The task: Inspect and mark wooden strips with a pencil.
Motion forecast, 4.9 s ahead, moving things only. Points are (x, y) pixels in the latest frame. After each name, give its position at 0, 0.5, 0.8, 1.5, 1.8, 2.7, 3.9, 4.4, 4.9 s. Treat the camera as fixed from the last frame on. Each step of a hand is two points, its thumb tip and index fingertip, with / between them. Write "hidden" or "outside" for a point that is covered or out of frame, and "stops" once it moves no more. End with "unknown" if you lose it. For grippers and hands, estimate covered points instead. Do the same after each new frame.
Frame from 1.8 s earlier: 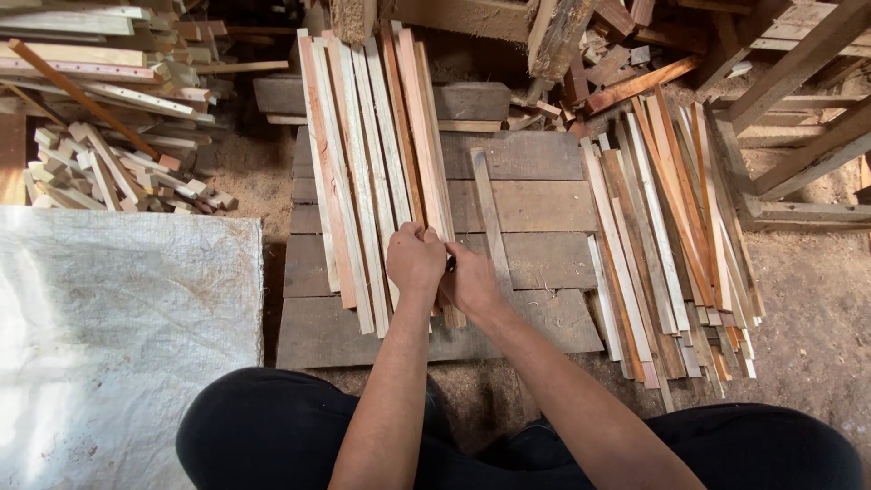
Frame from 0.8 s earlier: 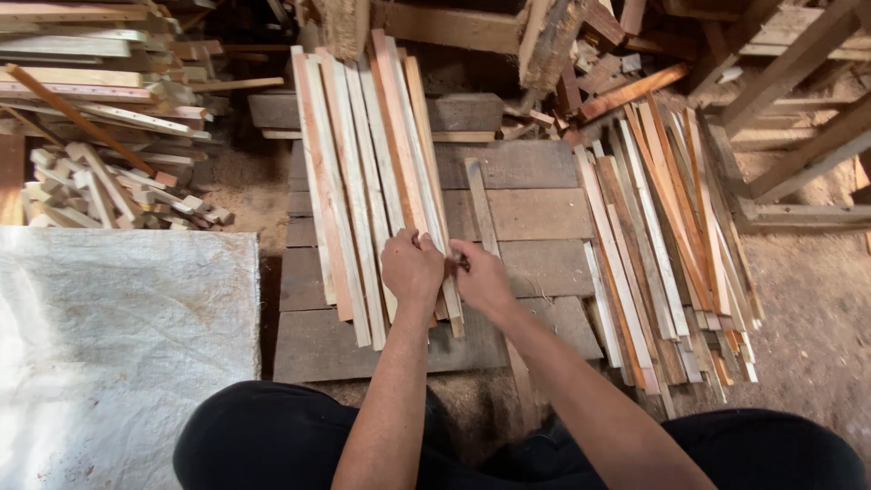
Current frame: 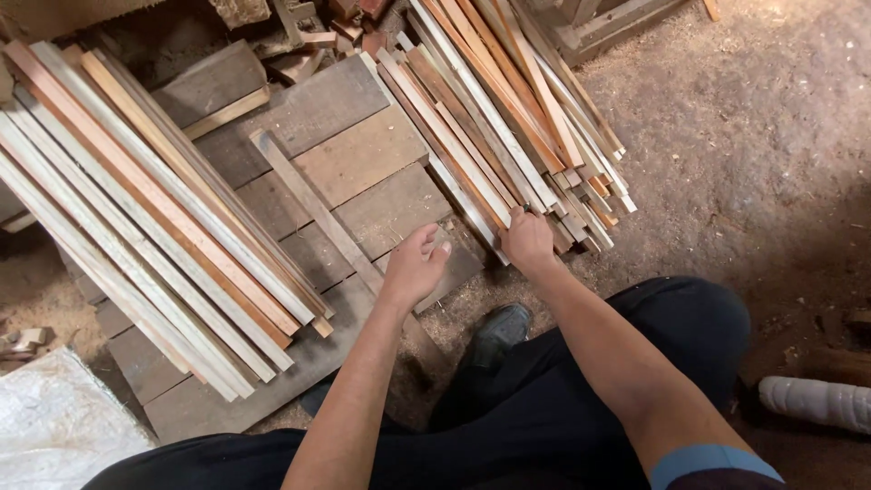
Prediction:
dark green pencil: (527, 210) (520, 206) hidden hidden hidden hidden (452, 275) (450, 277) (445, 273)
flat gray-brown wooden template slat: (348, 252) (348, 252) (348, 252) (348, 252) (348, 252) (366, 240) (306, 193) (299, 197) (279, 193)
pale cream wooden strip: (449, 147) (443, 140) (449, 145) (364, 166) (352, 179) (285, 200) (300, 189) (290, 191) (272, 189)
left hand: (447, 252)/(435, 232) (446, 248)/(431, 233) (440, 246)/(429, 231) (395, 224)/(391, 203) (387, 234)/(378, 218) (333, 249)/(320, 229) (390, 253)/(377, 225) (379, 249)/(366, 221) (368, 246)/(354, 219)
right hand: (502, 233)/(515, 223) (495, 232)/(513, 226) (500, 229)/(513, 225) (444, 264)/(434, 298) (436, 271)/(424, 300) (428, 299)/(443, 287) (429, 292)/(430, 267) (427, 291)/(428, 270) (420, 289)/(422, 268)

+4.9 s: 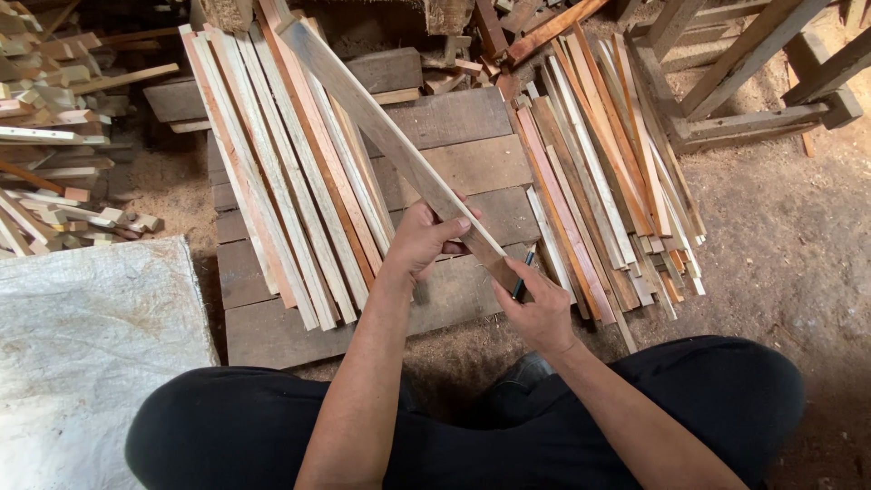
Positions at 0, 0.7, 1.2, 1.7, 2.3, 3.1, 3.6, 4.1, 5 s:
dark green pencil: (524, 272) (522, 277) (531, 257) (525, 261) (528, 236) (544, 253) (543, 240) (537, 231) (522, 226)
flat gray-brown wooden template slat: (403, 161) (376, 151) (368, 134) (355, 125) (391, 120) (294, 110) (413, 129) (418, 124) (411, 136)
pale cream wooden strip: (411, 151) (388, 139) (379, 124) (367, 115) (407, 112) (311, 98) (428, 121) (433, 116) (426, 125)
left hand: (467, 226)/(460, 201) (434, 193)/(419, 163) (461, 209)/(446, 185) (457, 206)/(441, 180) (494, 237)/(480, 209) (439, 188)/(423, 168) (508, 247)/(500, 228) (516, 250)/(507, 222) (512, 254)/(499, 230)
right hand: (495, 281)/(506, 261) (494, 278)/(502, 271) (492, 276)/(513, 244) (495, 271)/(507, 252) (524, 229)/(506, 220) (533, 247)/(527, 250) (535, 229)/(528, 215) (525, 222)/(510, 221) (514, 219)/(504, 205)

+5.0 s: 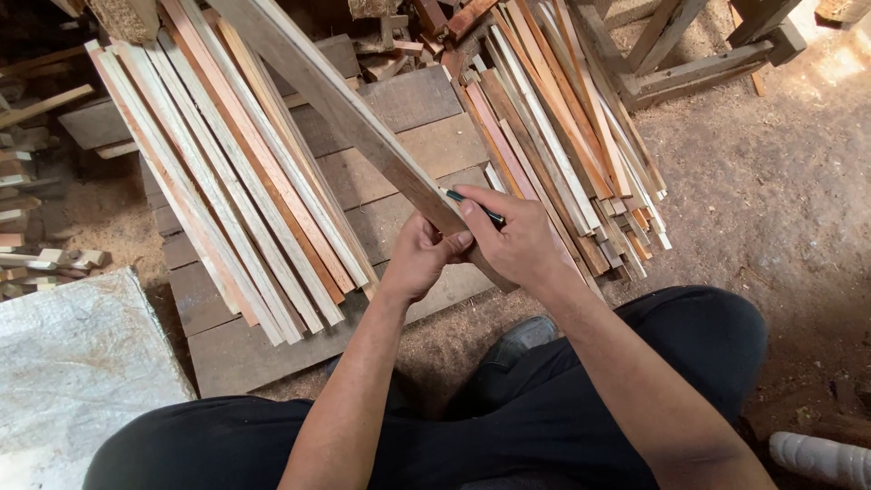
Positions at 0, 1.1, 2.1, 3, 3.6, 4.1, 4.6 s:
dark green pencil: (476, 208) (510, 255) (505, 190) (507, 251) (484, 139) (478, 136) (483, 215)
flat gray-brown wooden template slat: (354, 129) (313, 141) (395, 164) (348, 146) (479, 226) (476, 225) (446, 213)
pale cream wooden strip: (367, 116) (324, 126) (409, 149) (359, 133) (502, 221) (500, 224) (463, 205)
left hand: (474, 237)/(459, 215) (409, 201)/(400, 177) (474, 236)/(464, 221) (426, 203)/(415, 178) (501, 259)/(495, 237) (503, 264)/(499, 242) (490, 240)/(479, 230)
right hand: (467, 202)/(455, 190) (486, 279)/(486, 255) (481, 175)/(458, 187) (483, 265)/(485, 246) (504, 147)/(472, 129) (492, 133)/(458, 128) (499, 208)/(476, 213)

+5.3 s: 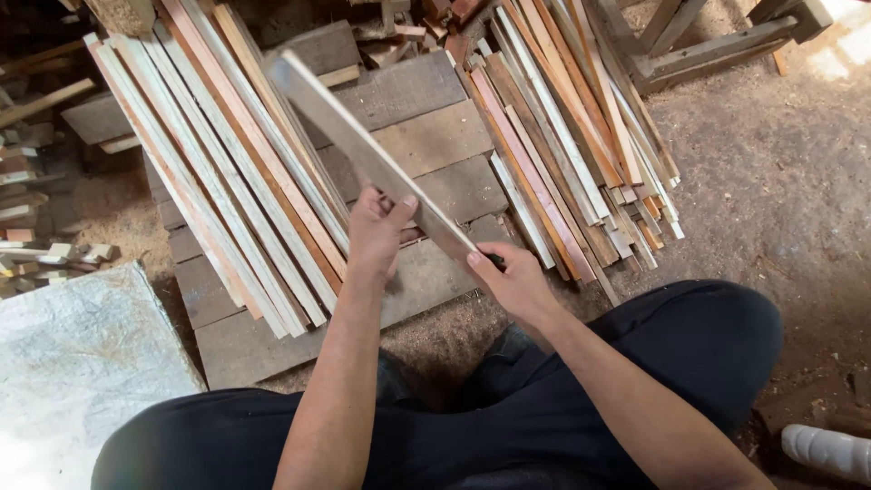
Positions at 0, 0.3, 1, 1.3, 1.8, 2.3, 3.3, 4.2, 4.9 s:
dark green pencil: (495, 260) (497, 255) (501, 245) (503, 241) (425, 278) (350, 283) hidden hidden hidden
flat gray-brown wooden template slat: (381, 177) (442, 229) (413, 212) stops
pale cream wooden strip: (389, 166) (453, 219) (443, 219) (408, 148) (334, 162) (296, 137) stops
whitish wooden strip with brown side: (553, 113) (553, 113) (553, 113) (553, 113) (553, 113) (553, 113) (553, 113) (556, 120) (535, 132)
left hand: (409, 199)/(396, 191) (453, 235)/(443, 237) (454, 231)/(452, 239) (415, 200)/(420, 185) (343, 195)/(342, 183) (302, 227)/(287, 227) (509, 229)/(500, 211) (533, 224)/(524, 214) (533, 211)/(533, 207)
right hand: (467, 262)/(472, 252) (477, 246)/(469, 246) (466, 246)/(465, 245) (491, 238)/(485, 231) (403, 286)/(404, 278) (331, 295)/(339, 281) (523, 228)/(526, 238) (587, 211)/(604, 207) (561, 206)/(551, 232)

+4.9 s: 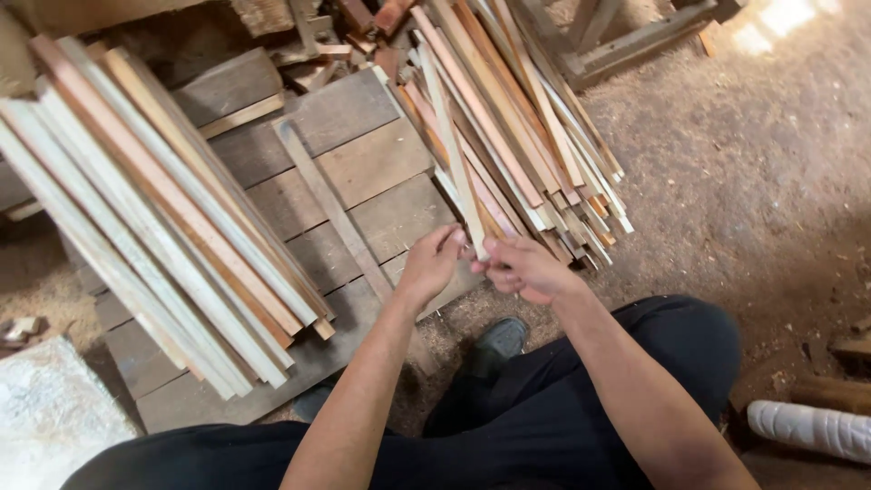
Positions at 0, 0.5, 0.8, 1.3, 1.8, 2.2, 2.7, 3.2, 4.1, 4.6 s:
dark green pencil: hidden (456, 320) hidden hidden hidden hidden hidden hidden (478, 276) (437, 277)
flat gray-brown wooden template slat: (351, 238) (351, 238) (351, 238) (365, 247) (398, 218) (323, 169) (317, 217) (275, 211) (232, 181) (247, 187)
whitish wooden strip with brown side: (453, 152) (421, 159) (334, 184) (290, 211) (319, 210) (313, 195) (329, 203) (287, 195) (245, 164) (260, 172)
left hand: (463, 236)/(465, 229) (428, 266)/(423, 250) (358, 258)/(352, 237) (309, 274)/(304, 259) (373, 270)/(353, 258) (386, 289)/(384, 259) (391, 291)/(386, 258) (358, 275)/(352, 243) (375, 267)/(358, 239) (386, 278)/(369, 247)
right hand: (485, 233)/(478, 262) (445, 347)/(450, 343) (430, 350)/(442, 346) (414, 313)/(419, 310) (426, 299)/(436, 277) (418, 305)/(431, 283) (423, 321)/(426, 300) (419, 314)/(427, 274) (521, 222)/(479, 266) (425, 275)/(419, 263)

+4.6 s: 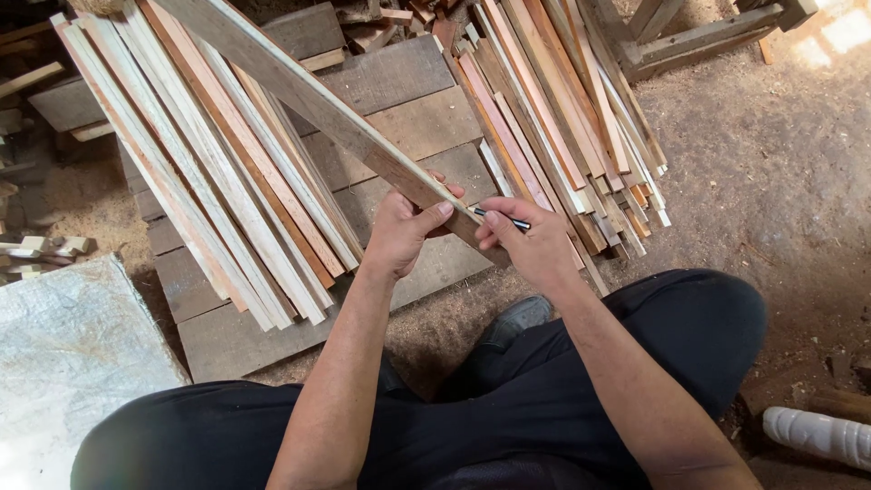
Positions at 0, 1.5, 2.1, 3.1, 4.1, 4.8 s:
dark green pencil: (501, 218) (521, 217) (508, 218) (504, 222) (500, 225) (475, 177)
flat gray-brown wooden template slat: (327, 116) (262, 108) (276, 105) (309, 101) (315, 104) (404, 156)
whitish wooden strip with brown side: (338, 105) (272, 95) (287, 92) (325, 88) (329, 91) (423, 144)
left hand: (456, 210)/(442, 181) (426, 194)/(410, 169) (439, 195)/(427, 168) (454, 211)/(442, 183) (447, 197)/(438, 171) (470, 224)/(460, 204)
right hand: (490, 214)/(485, 204) (511, 205)/(496, 210) (493, 214)/(493, 201) (491, 210)/(476, 212) (469, 237)/(481, 215) (454, 158)/(434, 160)

